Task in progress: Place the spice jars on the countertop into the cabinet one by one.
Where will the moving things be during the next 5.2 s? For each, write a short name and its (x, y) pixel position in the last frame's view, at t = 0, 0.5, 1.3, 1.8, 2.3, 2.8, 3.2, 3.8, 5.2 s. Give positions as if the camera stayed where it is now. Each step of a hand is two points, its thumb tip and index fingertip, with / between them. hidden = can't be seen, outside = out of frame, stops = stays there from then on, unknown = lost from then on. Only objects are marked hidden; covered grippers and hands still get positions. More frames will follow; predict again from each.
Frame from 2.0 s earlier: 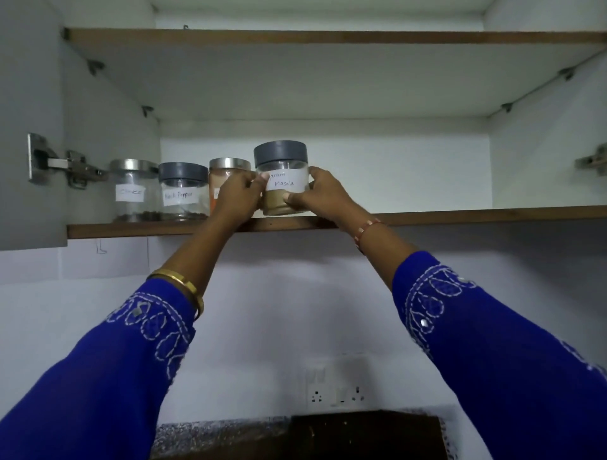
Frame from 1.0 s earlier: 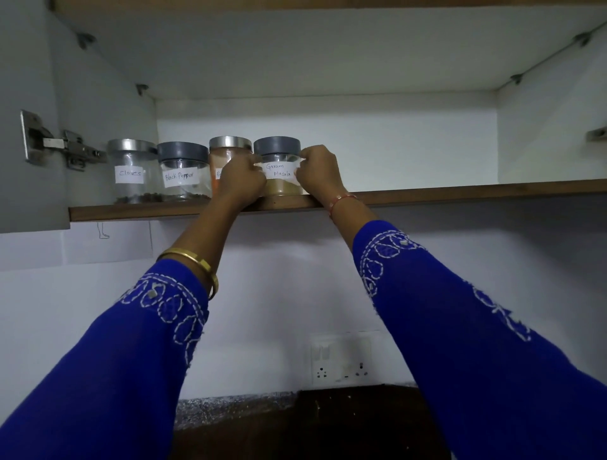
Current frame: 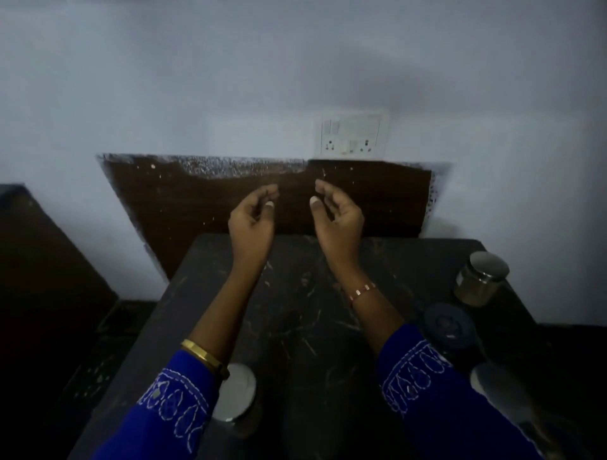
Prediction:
steel-lidded cinnamon jar: (237, 398) (237, 398) (238, 374) (253, 305) (319, 227) (370, 91) outside outside outside
left hand: (266, 204)/(274, 185) (234, 299)/(242, 283) (210, 354)/(225, 342) (251, 316)/(257, 283) (289, 222)/(319, 232) (351, 78)/(347, 78) outside outside outside
right hand: (312, 200)/(316, 182) (268, 317)/(275, 300) (220, 382)/(259, 329) (284, 285)/(274, 286) (333, 245)/(342, 230) (390, 104)/(407, 76) outside outside outside

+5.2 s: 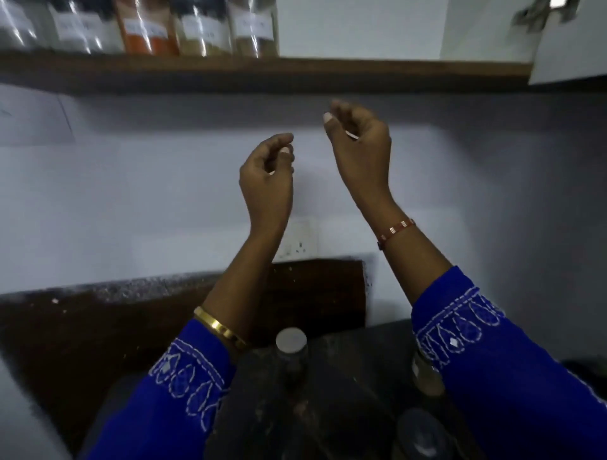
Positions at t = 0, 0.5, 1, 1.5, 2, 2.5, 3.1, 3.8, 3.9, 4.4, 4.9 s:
steel-lidded fennel jar: outside outside outside outside (471, 451) (500, 418) (452, 306) outside outside outside outside
left hand: (284, 150)/(289, 139) (376, 344)/(382, 327) outside outside outside/(413, 404) (438, 403)/(456, 392) (389, 287)/(378, 277) outside outside (304, 30)/(283, 18) (294, 30)/(290, 14)
right hand: (330, 115)/(335, 103) (412, 317)/(408, 302) outside outside (502, 425)/(482, 401) (501, 443)/(490, 399) (420, 310)/(423, 271) (381, 4)/outside outside (319, 36)/(322, 26) (323, 37)/(329, 36)

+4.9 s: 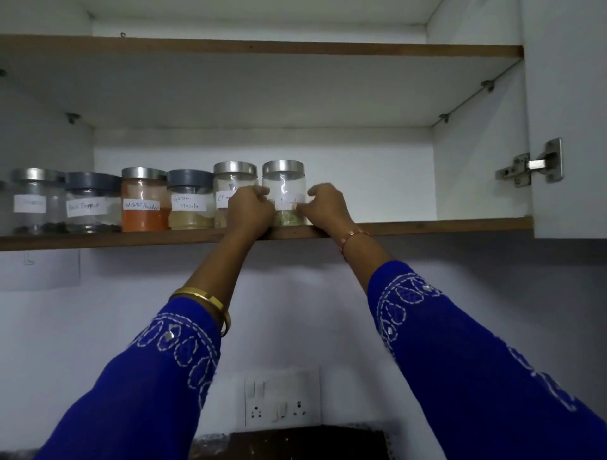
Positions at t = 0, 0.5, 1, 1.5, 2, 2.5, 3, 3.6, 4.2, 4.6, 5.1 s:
grey-lidded coriander powder jar: outside outside outside outside outside outside outside outside (355, 187) (341, 173) (337, 193)
left hand: (266, 203)/(266, 189) (288, 291)/(293, 272) outside outside outside outside outside outside (335, 175)/(326, 186) (328, 168)/(316, 171) (324, 207)/(323, 207)
right hand: (296, 205)/(305, 202) (346, 310)/(348, 290) outside outside outside outside outside outside (366, 218)/(379, 187) (348, 189)/(356, 167) (343, 211)/(348, 198)

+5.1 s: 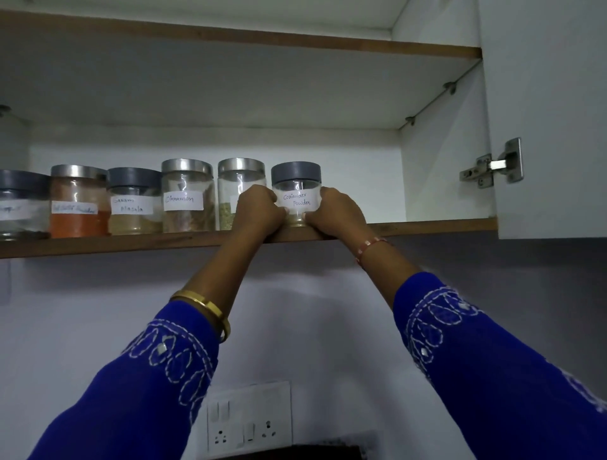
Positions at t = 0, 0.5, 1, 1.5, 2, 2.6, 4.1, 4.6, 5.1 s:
steel-lidded cinnamon jar: outside outside outside outside outside outside outside (379, 198) (356, 181)
left hand: (285, 209)/(284, 209) (275, 203)/(270, 190) (294, 308)/(297, 284) outside outside outside outside (369, 189)/(366, 190) (352, 174)/(341, 173)
right hand: (305, 213)/(311, 199) (305, 214)/(314, 198) (329, 314)/(341, 274) outside outside outside outside (395, 205)/(392, 178) (367, 179)/(360, 170)

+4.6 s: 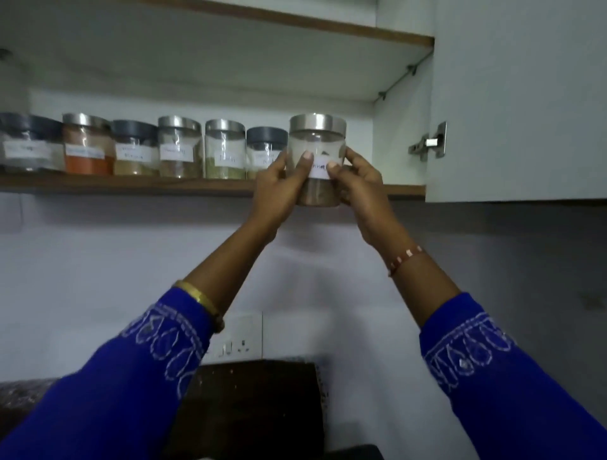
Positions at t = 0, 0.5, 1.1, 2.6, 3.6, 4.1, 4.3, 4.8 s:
steel-lidded cinnamon jar: (317, 159) (314, 147) (309, 154) hidden hidden hidden hidden hidden
steel-lidded black pepper jar: outside outside outside outside outside outside (262, 444) (250, 415)
left hand: (310, 152)/(313, 154) (312, 141)/(305, 139) (300, 169)/(298, 168) (167, 444)/(171, 426) outside (234, 454)/(236, 452) (229, 443)/(239, 428) (225, 415)/(248, 410)
right hand: (329, 166)/(333, 147) (323, 146)/(320, 138) (317, 164)/(321, 158) outside/(229, 431) outside/(207, 453) (254, 437)/(260, 431) (273, 425)/(266, 421) (267, 398)/(263, 393)

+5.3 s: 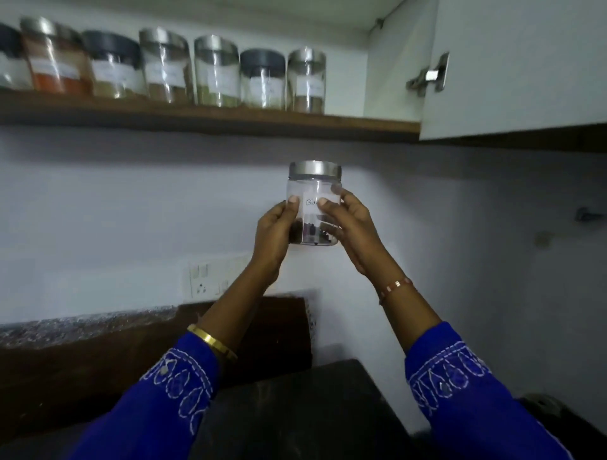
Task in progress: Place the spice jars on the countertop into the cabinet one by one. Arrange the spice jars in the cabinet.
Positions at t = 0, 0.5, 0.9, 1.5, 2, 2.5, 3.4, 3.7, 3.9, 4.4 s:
steel-lidded black pepper jar: (314, 203) (361, 77) (357, 82) (350, 88) stops
left hand: (293, 197)/(308, 201) (350, 67)/(337, 60) (351, 90)/(341, 63) (340, 105)/(339, 93) (342, 107)/(340, 92) (335, 109)/(336, 90) (30, 64)/(45, 41) outside outside outside
right hand: (322, 199)/(324, 185) (367, 67)/(376, 56) (360, 73)/(368, 65) (354, 98)/(365, 89) (355, 99)/(366, 93) (360, 107)/(362, 93) (129, 69)/(142, 48) (21, 60)/(37, 36) outside/(14, 41) outside/(1, 68)

